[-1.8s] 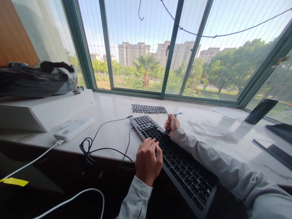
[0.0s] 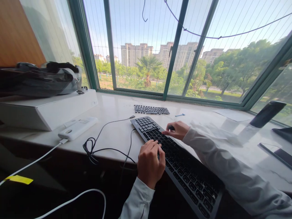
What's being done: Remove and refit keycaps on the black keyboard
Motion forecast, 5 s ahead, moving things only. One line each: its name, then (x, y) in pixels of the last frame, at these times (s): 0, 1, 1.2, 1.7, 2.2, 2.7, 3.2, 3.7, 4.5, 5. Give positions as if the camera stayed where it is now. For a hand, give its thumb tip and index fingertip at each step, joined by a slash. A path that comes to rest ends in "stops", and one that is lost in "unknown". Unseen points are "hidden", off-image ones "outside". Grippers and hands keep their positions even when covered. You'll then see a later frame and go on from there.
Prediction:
small black cleaning brush: (172, 128) (169, 133) (169, 131) (169, 132) (174, 131) (172, 134) (177, 132) (175, 134) (170, 134) (170, 134)
right hand: (162, 131)/(169, 132) (166, 137)/(171, 137) (167, 136)/(173, 138) (166, 137)/(171, 138) (168, 139)/(167, 134) (167, 138)/(167, 134) (169, 139)/(166, 134) (169, 138)/(165, 135) stops

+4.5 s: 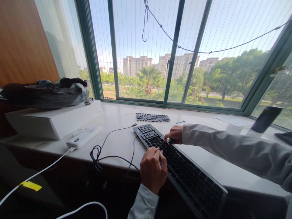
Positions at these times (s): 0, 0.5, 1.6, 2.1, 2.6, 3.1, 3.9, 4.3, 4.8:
black wired keyboard: (173, 162) (174, 162) (165, 152) (163, 145) stops
small black cleaning brush: (171, 141) (171, 141) (171, 139) (175, 122) (172, 127) (170, 127) (167, 122) (170, 133) (168, 136)
left hand: (160, 154)/(164, 153) (160, 154)/(164, 153) (207, 189)/(193, 165) (201, 164)/(195, 152) (162, 150)/(161, 146) stops
right hand: (170, 144)/(165, 141) (171, 143)/(165, 141) (166, 142)/(166, 137) (171, 109)/(172, 119) (177, 117)/(174, 123) (176, 117)/(171, 123) (160, 123)/(162, 125) (163, 137)/(165, 136) (163, 138)/(165, 136)

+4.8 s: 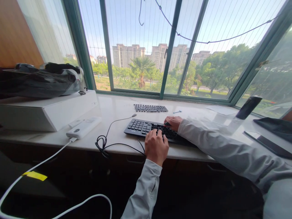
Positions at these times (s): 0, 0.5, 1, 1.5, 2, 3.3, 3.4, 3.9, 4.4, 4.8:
small black cleaning brush: (168, 124) (167, 125) (173, 116) (168, 123) (171, 114) (166, 118) (166, 118) (167, 117) (165, 118) (165, 119)
right hand: (164, 126)/(165, 124) (165, 126)/(165, 124) (166, 121)/(167, 121) (164, 126)/(165, 125) (166, 104)/(172, 110) (161, 108)/(166, 113) (162, 108)/(167, 112) (163, 106)/(168, 111) (160, 108)/(166, 112) (162, 109)/(167, 113)

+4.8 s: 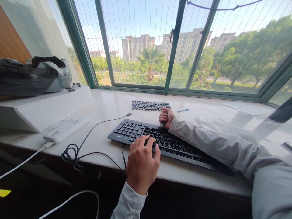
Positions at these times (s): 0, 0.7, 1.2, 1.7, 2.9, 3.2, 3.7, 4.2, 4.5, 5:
small black cleaning brush: (164, 121) (163, 121) (163, 121) (162, 121) (163, 121) (163, 122) (162, 121) (163, 121) (163, 120) (169, 116)

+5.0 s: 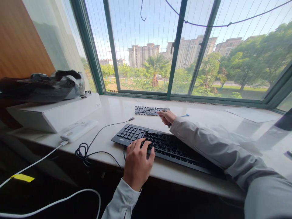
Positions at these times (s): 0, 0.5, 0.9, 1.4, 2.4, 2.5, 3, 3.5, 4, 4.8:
black wired keyboard: (162, 145) (162, 145) (168, 160) (163, 162) (155, 158) (155, 158) (155, 160) stops
small black cleaning brush: (168, 122) (171, 127) (174, 140) (173, 141) (167, 123) (166, 123) (160, 127) (159, 127) (162, 128) (158, 128)
left hand: (152, 148)/(152, 144) (138, 151)/(137, 140) (126, 139)/(126, 140) (161, 171)/(149, 149) (136, 142)/(136, 136) (136, 142)/(136, 137) (135, 143)/(136, 138) (132, 144)/(129, 134) stops
right hand: (156, 113)/(163, 116) (168, 131)/(172, 127) (171, 150)/(180, 147) (169, 152)/(175, 147) (167, 113)/(166, 116) (168, 113)/(166, 115) (163, 117)/(162, 123) (162, 117)/(161, 123) (165, 119)/(164, 124) (163, 115)/(159, 123)

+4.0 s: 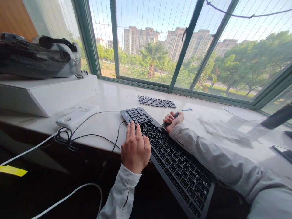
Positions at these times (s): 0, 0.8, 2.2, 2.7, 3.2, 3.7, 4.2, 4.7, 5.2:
small black cleaning brush: (172, 119) (170, 119) (168, 118) (168, 120) (166, 118) (169, 120) (166, 118) (164, 118) (167, 115)
right hand: (175, 111)/(175, 116) (176, 106)/(172, 114) (174, 108)/(170, 114) (173, 112)/(172, 116) (168, 105)/(167, 115) (175, 110)/(171, 116) (167, 105)/(165, 115) (164, 105)/(164, 116) (170, 104)/(169, 111)

